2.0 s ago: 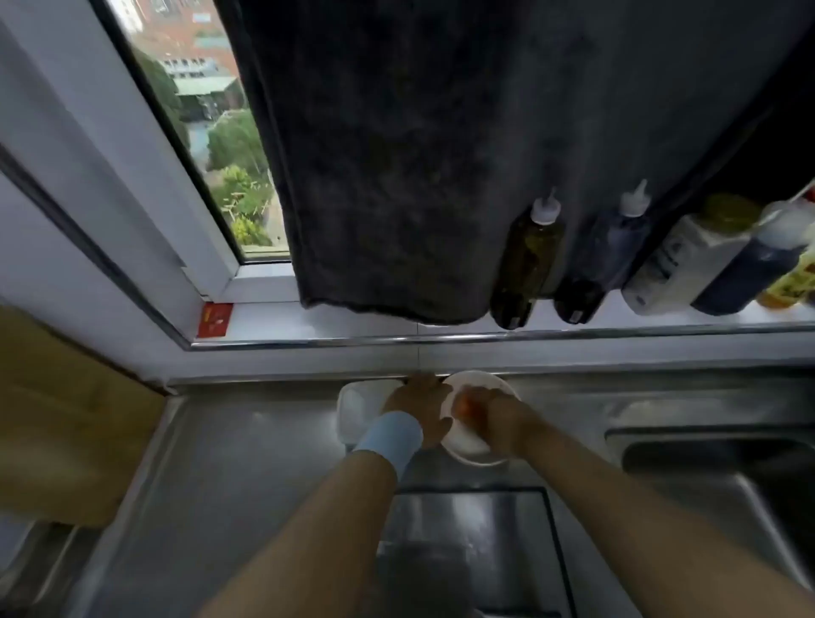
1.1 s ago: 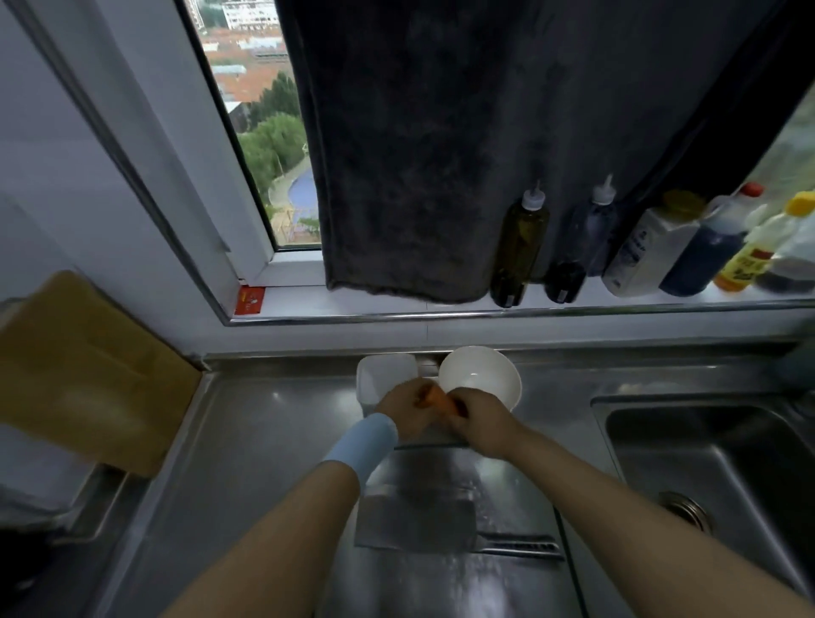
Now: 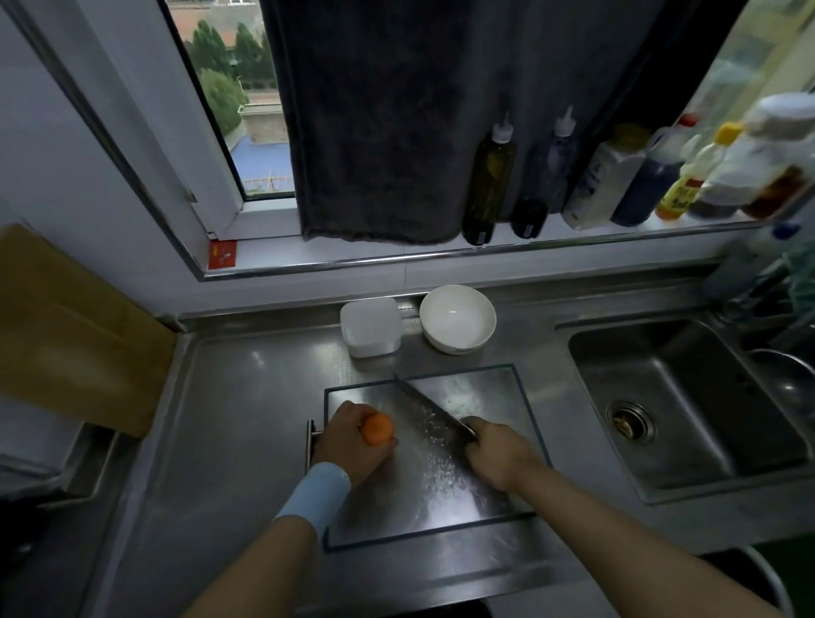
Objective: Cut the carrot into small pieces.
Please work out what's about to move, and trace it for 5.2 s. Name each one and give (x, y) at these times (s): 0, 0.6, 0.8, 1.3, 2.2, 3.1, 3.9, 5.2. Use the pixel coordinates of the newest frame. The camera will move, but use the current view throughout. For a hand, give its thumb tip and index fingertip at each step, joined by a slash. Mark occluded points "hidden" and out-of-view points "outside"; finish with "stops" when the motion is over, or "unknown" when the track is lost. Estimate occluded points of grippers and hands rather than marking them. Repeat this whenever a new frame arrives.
orange carrot: (377, 429) (398, 428) (400, 429) (401, 434) (401, 422) (399, 430) (398, 431) (399, 419)
steel cleaver: (433, 408) (416, 408) (411, 407) (420, 405) (422, 408) (393, 402) (386, 397) (376, 402)
left hand: (397, 442)/(380, 415) (412, 445)/(400, 405) (413, 445)/(404, 416) (391, 411)/(380, 408) (409, 433)/(404, 411) (403, 441)/(405, 442) (402, 433)/(403, 433) (393, 429)/(397, 430)
right hand: (469, 441)/(458, 430) (449, 435)/(438, 438) (445, 435)/(437, 443) (451, 433)/(444, 434) (454, 436)/(444, 437) (430, 423)/(431, 438) (429, 428)/(432, 428) (417, 435)/(416, 440)

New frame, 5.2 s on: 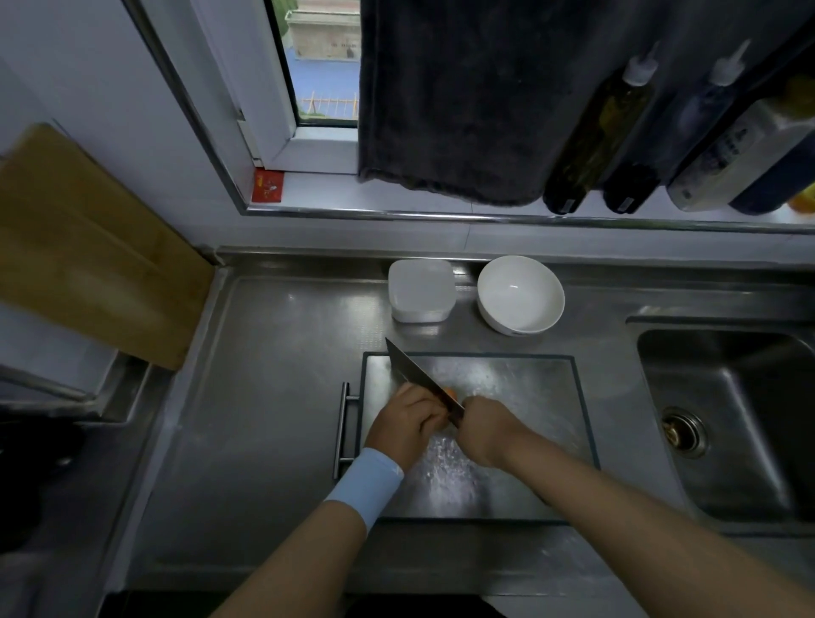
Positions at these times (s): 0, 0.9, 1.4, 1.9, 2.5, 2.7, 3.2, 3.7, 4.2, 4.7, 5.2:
orange carrot: (446, 403) (440, 399) (442, 401) (449, 405) (441, 400) (437, 394) (440, 396) (434, 420) (441, 426) (464, 417) (488, 418)
steel cleaver: (423, 380) (429, 388) (462, 352) (484, 372) (459, 367) (466, 371) (466, 371) (466, 371) (466, 371) (482, 377) (516, 390)
orange carrot half: hidden hidden hidden (431, 406) (414, 398) (403, 395) (393, 391) (402, 372) (392, 374) stops
left hand: (437, 412)/(442, 415) (435, 413)/(440, 415) (446, 418)/(444, 415) (450, 421)/(452, 406) (420, 388)/(411, 377) (395, 375)/(384, 379) (391, 398)/(390, 374) (398, 373)/(402, 363) (434, 421)/(436, 409) (468, 429)/(469, 411) (489, 422)/(490, 405)
right hand: (463, 424)/(462, 429) (459, 439)/(462, 445) (497, 397)/(502, 419) (521, 421)/(505, 382) (477, 408)/(468, 383) (433, 398)/(432, 387) (436, 401)/(441, 403) (435, 424)/(436, 410) (451, 425)/(453, 396) (519, 433)/(519, 386) (549, 421)/(534, 420)

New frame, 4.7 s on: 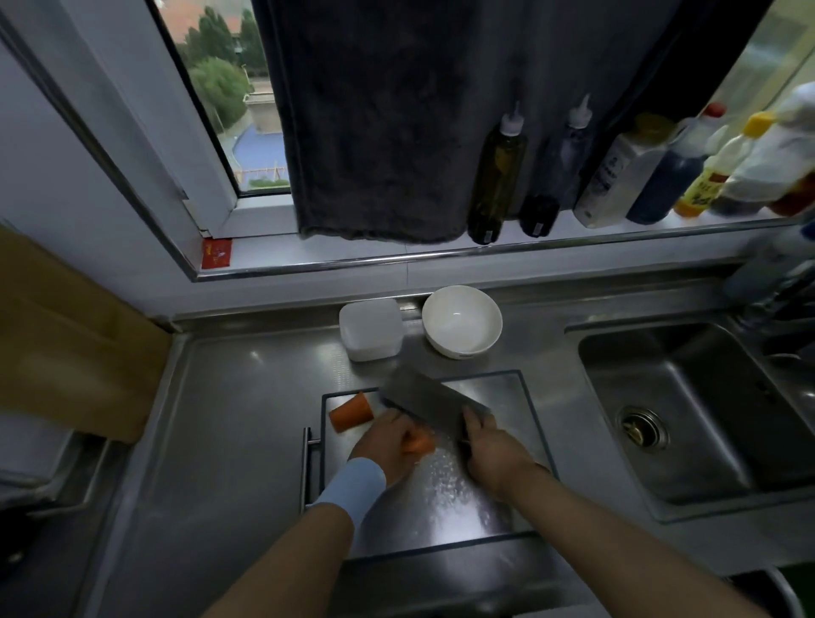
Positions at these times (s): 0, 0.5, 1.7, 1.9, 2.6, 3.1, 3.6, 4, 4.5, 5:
orange carrot: (419, 442) (443, 440) (444, 439) (443, 438) (446, 433) stops
steel cleaver: (433, 401) (461, 408) (435, 413) (435, 412) (442, 404) (433, 403) (438, 411) (441, 420) (433, 411) (433, 410)
left hand: (424, 453)/(423, 436) (443, 444)/(443, 428) (450, 436)/(450, 422) (450, 436)/(448, 418) (447, 437)/(448, 426) (448, 437)/(447, 429) (448, 436)/(447, 428) (447, 437)/(447, 422) (446, 443)/(445, 432) (446, 441)/(448, 435)
right hand: (474, 450)/(468, 405) (494, 433)/(483, 434) (496, 455)/(478, 445) (493, 457)/(474, 444) (491, 442)/(484, 444) (471, 442)/(467, 447) (468, 435)/(472, 442) (481, 454)/(473, 435) (486, 459)/(466, 422) (477, 449)/(461, 414)

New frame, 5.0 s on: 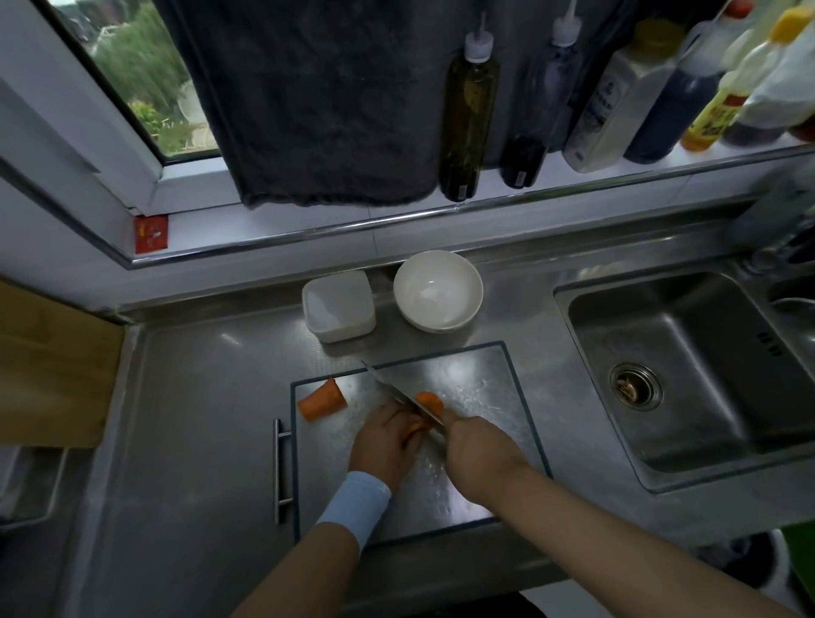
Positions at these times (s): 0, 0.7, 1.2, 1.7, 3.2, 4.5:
steel cleaver: (405, 399) (403, 394) (410, 410) (417, 421) (406, 403) (402, 409)
right hand: (454, 439)/(437, 400) (443, 431)/(433, 404) (454, 442)/(444, 420) (471, 465)/(454, 435) (449, 443)/(446, 437) (450, 451)/(442, 443)

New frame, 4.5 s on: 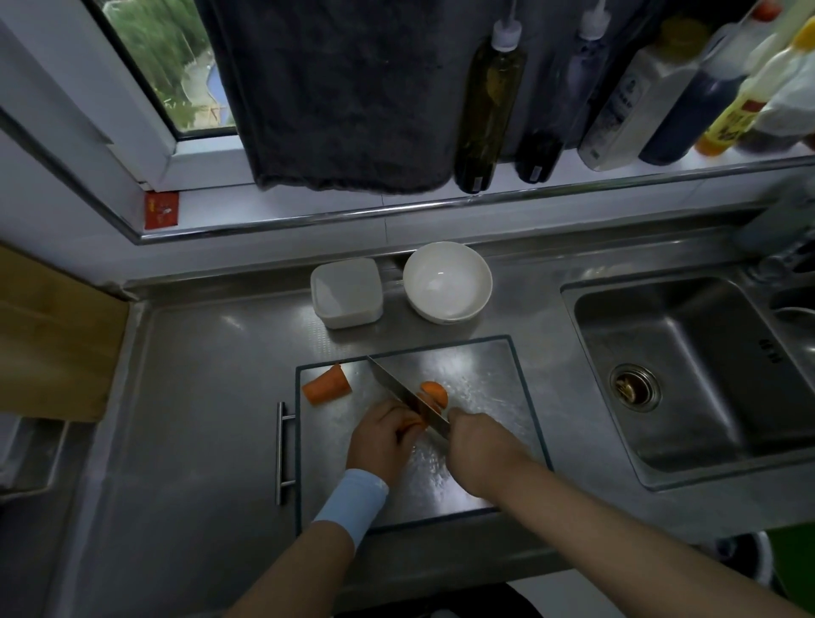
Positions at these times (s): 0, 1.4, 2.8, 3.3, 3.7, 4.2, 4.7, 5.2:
steel cleaver: (409, 396) (405, 395) (398, 398) (401, 401) (400, 402) (405, 416) (399, 406) (402, 409)
right hand: (455, 440)/(447, 432) (451, 438)/(443, 428) (437, 443)/(432, 439) (441, 447)/(438, 443) (445, 452)/(439, 436) (455, 471)/(445, 450) (439, 455)/(437, 443) (443, 456)/(440, 454)

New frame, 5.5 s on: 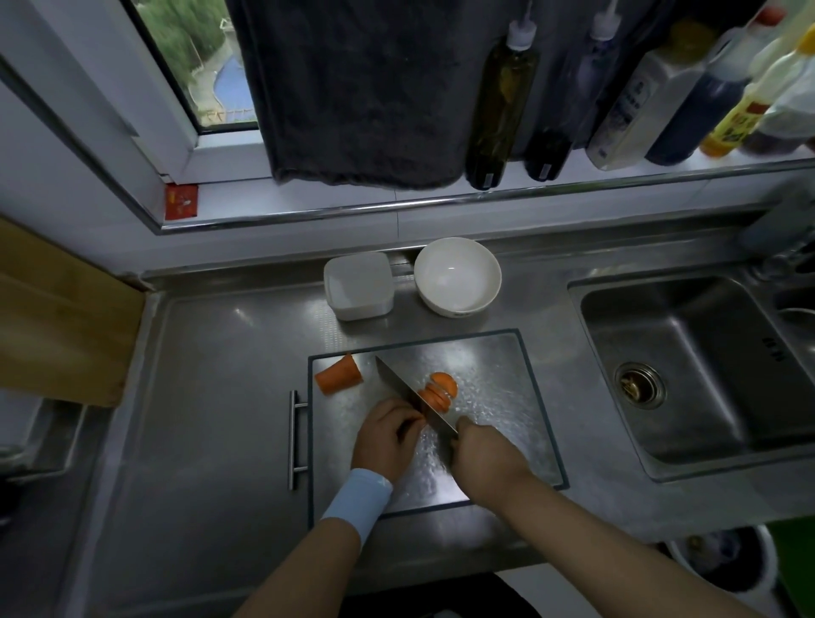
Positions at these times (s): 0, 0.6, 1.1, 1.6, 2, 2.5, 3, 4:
right hand: (455, 444)/(453, 443) (462, 448)/(452, 429) (463, 449)/(454, 436) (439, 435)/(436, 436) (446, 439)/(443, 436) (443, 436)/(441, 426) (456, 456)/(449, 434) (435, 437)/(434, 437)

